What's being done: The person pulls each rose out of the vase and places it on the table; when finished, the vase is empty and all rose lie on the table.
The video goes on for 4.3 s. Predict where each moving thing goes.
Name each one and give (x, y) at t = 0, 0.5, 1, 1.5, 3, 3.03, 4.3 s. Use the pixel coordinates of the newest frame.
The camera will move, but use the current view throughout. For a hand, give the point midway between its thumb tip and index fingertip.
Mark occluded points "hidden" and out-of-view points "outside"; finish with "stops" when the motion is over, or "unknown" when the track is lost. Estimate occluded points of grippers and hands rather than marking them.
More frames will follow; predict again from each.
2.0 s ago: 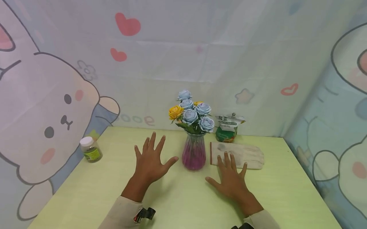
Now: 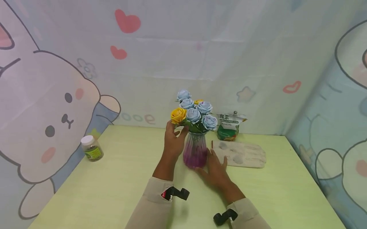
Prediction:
yellow rose: (179, 116) (168, 107) (166, 105) (166, 106) (147, 98) (147, 98) (117, 107)
left hand: (183, 120) (178, 116) (177, 115) (181, 123) (179, 115) (179, 115) (154, 112)

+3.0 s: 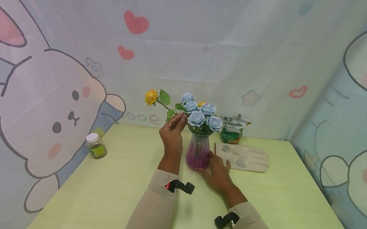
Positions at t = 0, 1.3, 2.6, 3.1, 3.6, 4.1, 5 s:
yellow rose: (152, 98) (123, 106) (179, 126) (181, 134) (186, 136) stops
left hand: (183, 116) (158, 112) (179, 147) (182, 150) (182, 151) (182, 155) (182, 148)

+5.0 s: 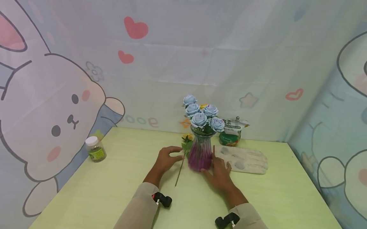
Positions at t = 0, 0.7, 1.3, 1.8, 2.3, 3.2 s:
light blue rose: (199, 120) (199, 120) (199, 120) (200, 116) (197, 112) (194, 104)
left hand: (183, 150) (191, 128) (195, 128) (192, 124) (192, 121) (196, 121)

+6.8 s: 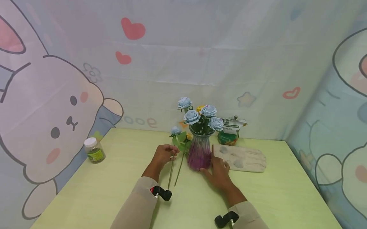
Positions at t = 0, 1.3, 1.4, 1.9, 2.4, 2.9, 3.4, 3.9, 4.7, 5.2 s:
light blue rose: (175, 131) (176, 138) stops
light blue rose: (192, 117) (192, 117) (192, 117) (192, 117) (192, 117) (192, 117) (192, 117) (183, 110) (163, 105) (165, 102)
left hand: (176, 149) (176, 150) (176, 148) (182, 136) (187, 126) (191, 123) (193, 121) (187, 115) (175, 110) (179, 117)

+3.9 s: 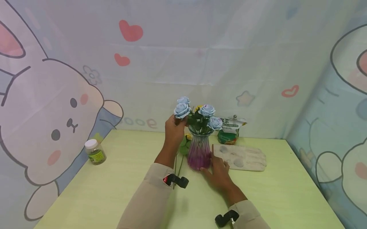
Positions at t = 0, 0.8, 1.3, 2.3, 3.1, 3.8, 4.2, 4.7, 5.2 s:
light blue rose: (182, 111) (162, 106) (164, 102) (158, 101) (137, 99) (119, 110) (132, 110) (153, 118) (162, 130)
left hand: (186, 115) (174, 110) (178, 118) (184, 119) (169, 113) (154, 117) (156, 126) (161, 141) (164, 151)

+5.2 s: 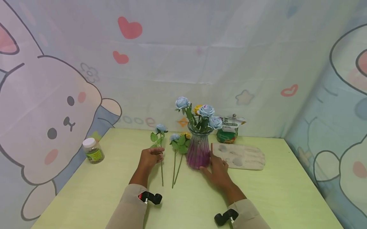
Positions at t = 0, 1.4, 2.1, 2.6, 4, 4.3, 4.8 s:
light blue rose: (161, 128) (165, 137) stops
left hand: (163, 150) (166, 154) (167, 155) (168, 152) (184, 122) (188, 120) (187, 117)

